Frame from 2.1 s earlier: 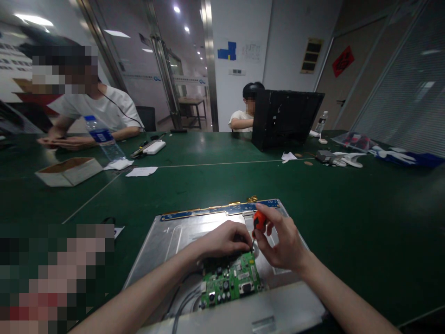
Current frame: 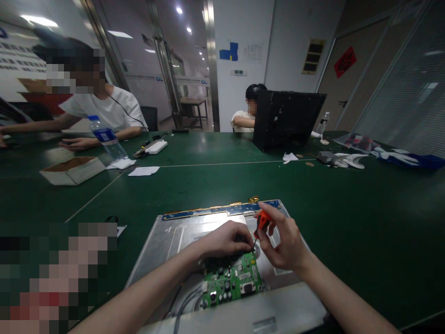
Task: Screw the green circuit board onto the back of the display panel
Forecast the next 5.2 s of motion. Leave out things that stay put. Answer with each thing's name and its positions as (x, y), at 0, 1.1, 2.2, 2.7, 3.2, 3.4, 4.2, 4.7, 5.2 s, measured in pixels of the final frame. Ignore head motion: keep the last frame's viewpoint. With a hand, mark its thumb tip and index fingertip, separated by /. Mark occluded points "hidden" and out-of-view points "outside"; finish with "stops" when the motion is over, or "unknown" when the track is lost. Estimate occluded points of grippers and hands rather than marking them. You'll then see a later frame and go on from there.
right hand: (261, 234)/(261, 207) (257, 233)/(259, 211) (255, 231)/(259, 211) (258, 232)/(261, 210) (252, 222)/(264, 228) (253, 226)/(263, 230) (248, 229)/(259, 220) (260, 234)/(258, 222) (259, 224)/(263, 221)

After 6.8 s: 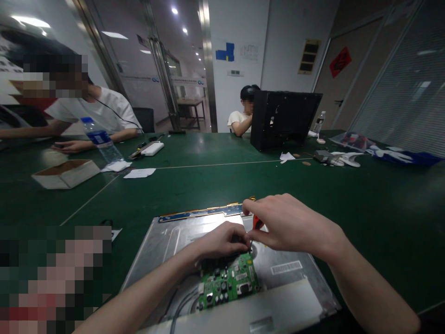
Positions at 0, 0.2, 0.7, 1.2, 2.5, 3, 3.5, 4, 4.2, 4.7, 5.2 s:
right hand: (251, 231)/(253, 222) (246, 217)/(257, 220) (249, 228)/(255, 218) (254, 231)/(250, 222) (253, 229)/(251, 224) (244, 224)/(255, 224) (246, 230)/(252, 220) (251, 235)/(250, 224) (244, 228)/(254, 224) (243, 234)/(250, 223) (247, 234)/(251, 225)

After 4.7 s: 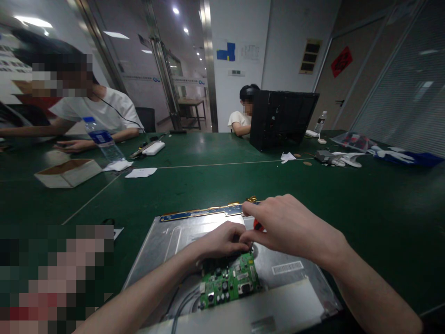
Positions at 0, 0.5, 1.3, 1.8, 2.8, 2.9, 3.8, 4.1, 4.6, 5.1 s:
right hand: (244, 233)/(252, 223) (249, 234)/(253, 225) (252, 228)/(253, 222) (251, 227)/(253, 222) (251, 228)/(254, 223) (252, 232)/(251, 223) (253, 228)/(253, 222) (246, 229)/(254, 223) (248, 227)/(254, 222) (251, 228)/(253, 222)

